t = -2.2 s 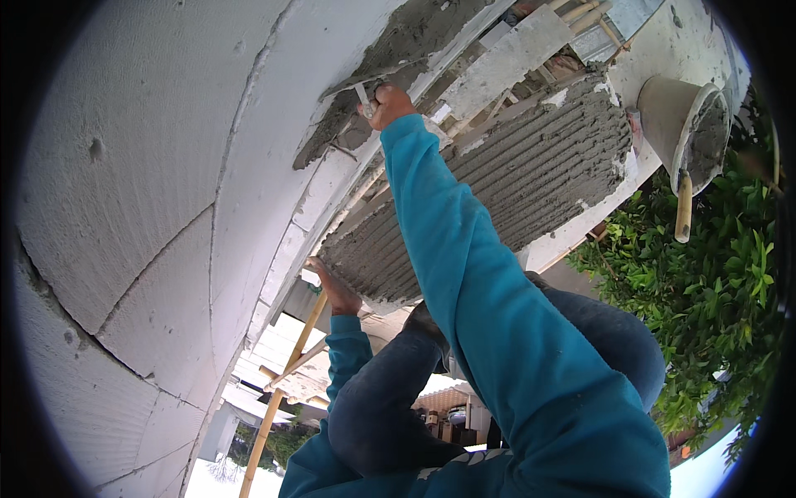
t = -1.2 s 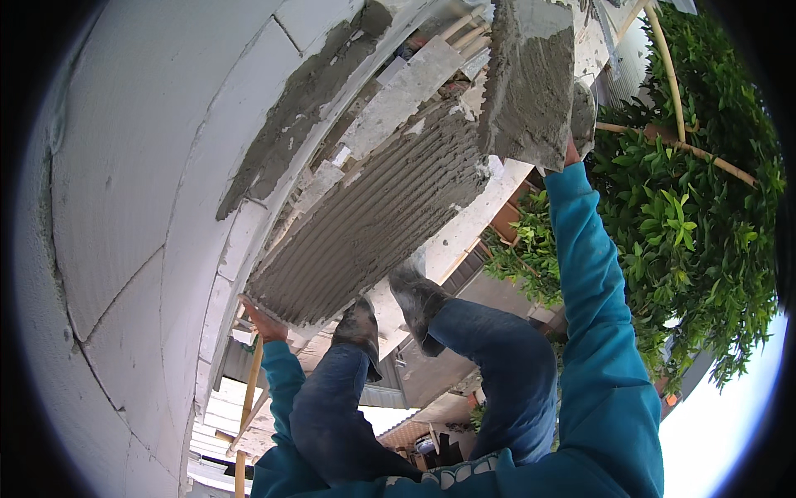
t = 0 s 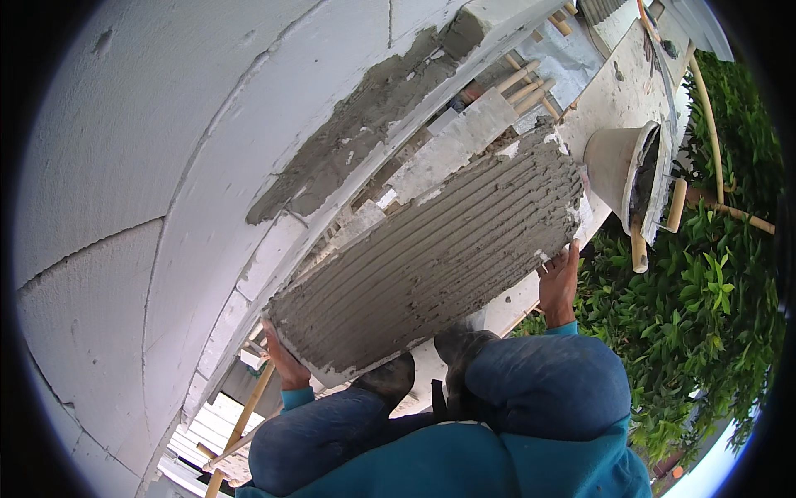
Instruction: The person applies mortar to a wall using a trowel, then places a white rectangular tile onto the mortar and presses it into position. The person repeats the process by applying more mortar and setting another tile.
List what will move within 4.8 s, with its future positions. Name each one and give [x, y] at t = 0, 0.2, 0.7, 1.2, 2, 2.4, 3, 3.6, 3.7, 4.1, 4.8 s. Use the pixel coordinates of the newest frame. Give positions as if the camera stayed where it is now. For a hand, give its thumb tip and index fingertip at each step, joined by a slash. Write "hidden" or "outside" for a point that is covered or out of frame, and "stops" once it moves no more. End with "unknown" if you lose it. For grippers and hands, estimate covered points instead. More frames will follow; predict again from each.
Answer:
white rectangular tile block: [429, 255] [430, 259] [425, 252] [391, 182] [350, 143] [346, 137] [355, 140] [364, 128] [365, 130] [365, 125] [358, 130]
red and gray claw hammer: hidden hidden hidden [572, 193] [572, 193] [572, 193] [572, 193] [541, 215] [557, 219] [476, 198] [326, 224]
left hand: [264, 327]/[273, 306] [264, 322]/[277, 302] [267, 316]/[287, 293] [272, 252]/[286, 239] [260, 233]/[275, 224] [257, 237]/[276, 229] [242, 249]/[279, 231] [277, 238]/[286, 224] [277, 238]/[288, 223] [275, 239]/[294, 230] [274, 237]/[292, 234]
right hand: [575, 245]/[562, 239] [573, 234]/[553, 218] [578, 206]/[565, 188] [483, 87]/[490, 93] [420, 43]/[467, 60] [414, 56]/[458, 53] [506, 99]/[523, 86] [555, 186]/[553, 196] [570, 186]/[564, 187] [528, 190]/[533, 173] [390, 183]/[385, 156]

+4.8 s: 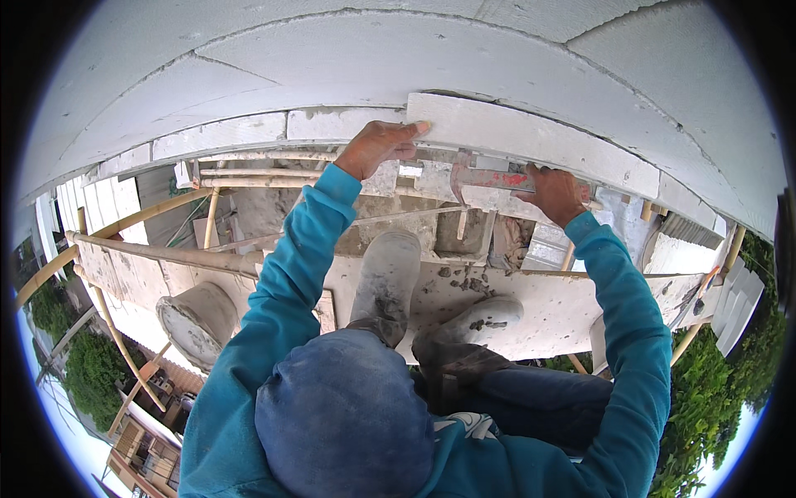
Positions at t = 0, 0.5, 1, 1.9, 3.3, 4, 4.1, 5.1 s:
red and gray claw hammer: [504, 181] [502, 182] [489, 188] [546, 185] [520, 211] [617, 253] [609, 245] [605, 234]
left hand: [424, 124]/[413, 134] [424, 122]/[416, 129] [422, 119]/[415, 125] [412, 119]/[408, 123] [409, 119]/[397, 130] [429, 140]/[394, 104] [427, 139]/[393, 105] [413, 130]/[384, 101]
right hand: [517, 194]/[533, 175] [508, 198]/[523, 181] [497, 213]/[511, 193] [533, 227]/[546, 212] [518, 227]/[519, 210] [592, 212]/[588, 213] [579, 207]/[575, 207] [572, 191]/[569, 191]

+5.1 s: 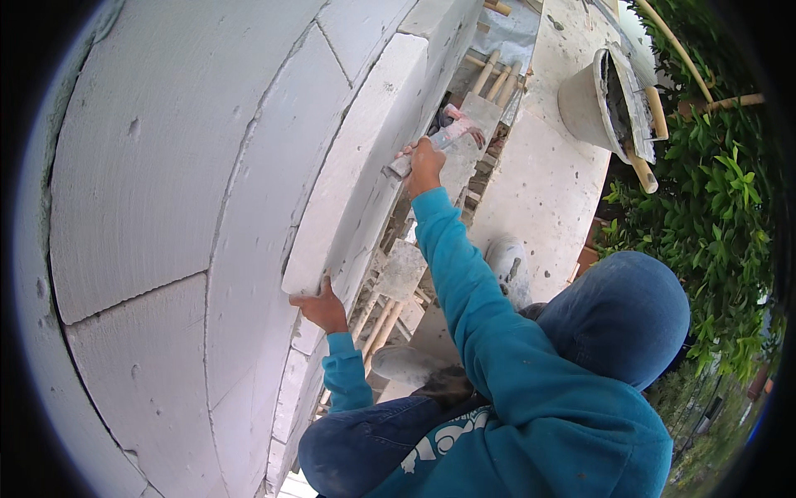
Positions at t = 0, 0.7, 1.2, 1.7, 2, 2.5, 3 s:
white rectangular tile block: [356, 168] [354, 165] [352, 168] [346, 176] [348, 177] [338, 188] [345, 210]
red and gray claw hammer: [438, 141] [402, 173] [391, 195] [384, 217] [369, 231] [376, 234] [408, 236]
left hand: [327, 277]/[299, 292] [334, 273]/[301, 289] [338, 271]/[299, 288] [339, 270]/[302, 287] [343, 269]/[306, 285] [341, 261]/[308, 277] [369, 257]/[370, 257]
right hand: [415, 140]/[416, 142] [385, 178]/[386, 178] [368, 199]/[369, 199] [370, 220]/[370, 221] [351, 238]/[350, 241] [366, 240]/[364, 249] [446, 232]/[435, 218]

